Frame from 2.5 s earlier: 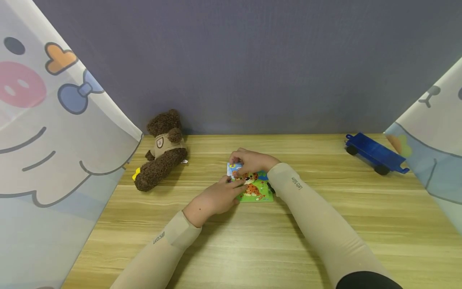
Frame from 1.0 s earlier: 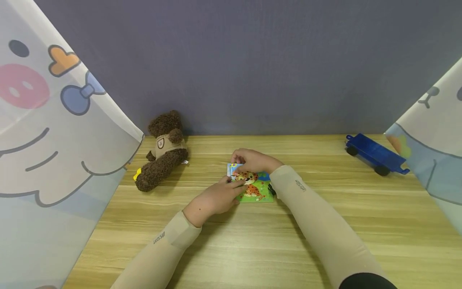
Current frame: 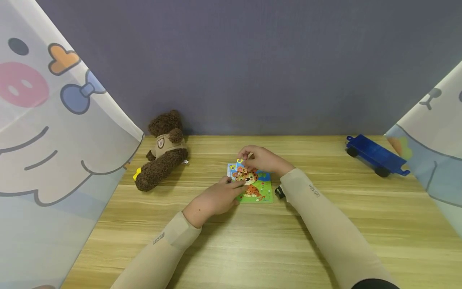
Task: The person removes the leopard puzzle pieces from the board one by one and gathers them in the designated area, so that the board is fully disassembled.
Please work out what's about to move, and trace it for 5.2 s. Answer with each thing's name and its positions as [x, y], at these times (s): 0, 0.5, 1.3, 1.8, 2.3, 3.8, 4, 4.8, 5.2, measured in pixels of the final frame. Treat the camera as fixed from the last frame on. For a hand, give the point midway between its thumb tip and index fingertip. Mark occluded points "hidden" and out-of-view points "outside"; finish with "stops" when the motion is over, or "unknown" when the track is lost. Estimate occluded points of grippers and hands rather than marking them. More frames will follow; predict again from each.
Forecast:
puzzle piece with sky and yellow logo: [243, 165] [269, 161] [280, 168] [280, 168] [280, 169] hidden hidden hidden hidden
right hand: [239, 162] [269, 156] [280, 166] [281, 164] [279, 159] [244, 164] [243, 167] [242, 173] [241, 173]

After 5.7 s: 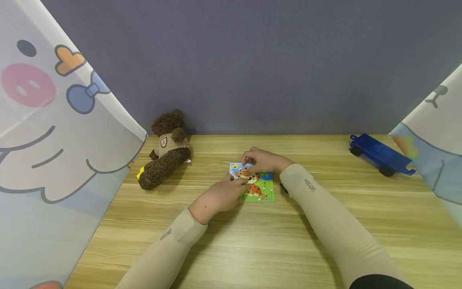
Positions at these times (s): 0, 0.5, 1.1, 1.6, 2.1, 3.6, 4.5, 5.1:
puzzle piece with leopard forehead: [249, 168] [250, 168] [249, 169] [250, 169] [251, 169] [285, 160] [297, 169] [297, 168]
right hand: [243, 172] [243, 171] [243, 171] [244, 167] [245, 166] [284, 154] [298, 165] [297, 166]

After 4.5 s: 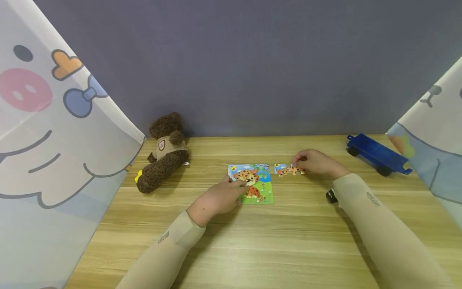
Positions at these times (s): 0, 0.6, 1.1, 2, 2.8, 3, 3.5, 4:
left hand: [245, 199] [245, 199] [246, 198] [258, 198] stops
right hand: [296, 166] [295, 167] [295, 163] [262, 162] [259, 172] stops

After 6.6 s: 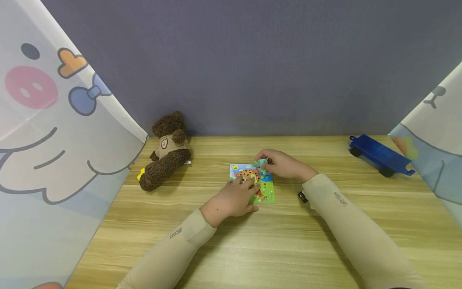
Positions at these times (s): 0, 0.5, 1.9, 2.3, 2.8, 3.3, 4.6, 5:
puzzle piece with tree and pond: [262, 165] [273, 162] [316, 171] stops
right hand: [259, 164] [270, 160] [317, 168] [316, 168] [317, 167] [303, 157] [239, 177] [237, 182]

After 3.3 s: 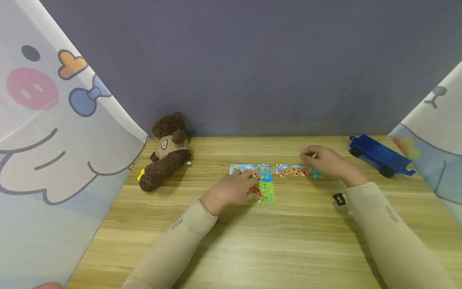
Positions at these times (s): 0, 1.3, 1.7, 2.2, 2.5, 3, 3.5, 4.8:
left hand: [259, 194] [235, 182] unknown
right hand: [303, 158] [239, 178] [236, 182] [237, 184] [237, 185] [237, 186] [237, 185] [236, 182]

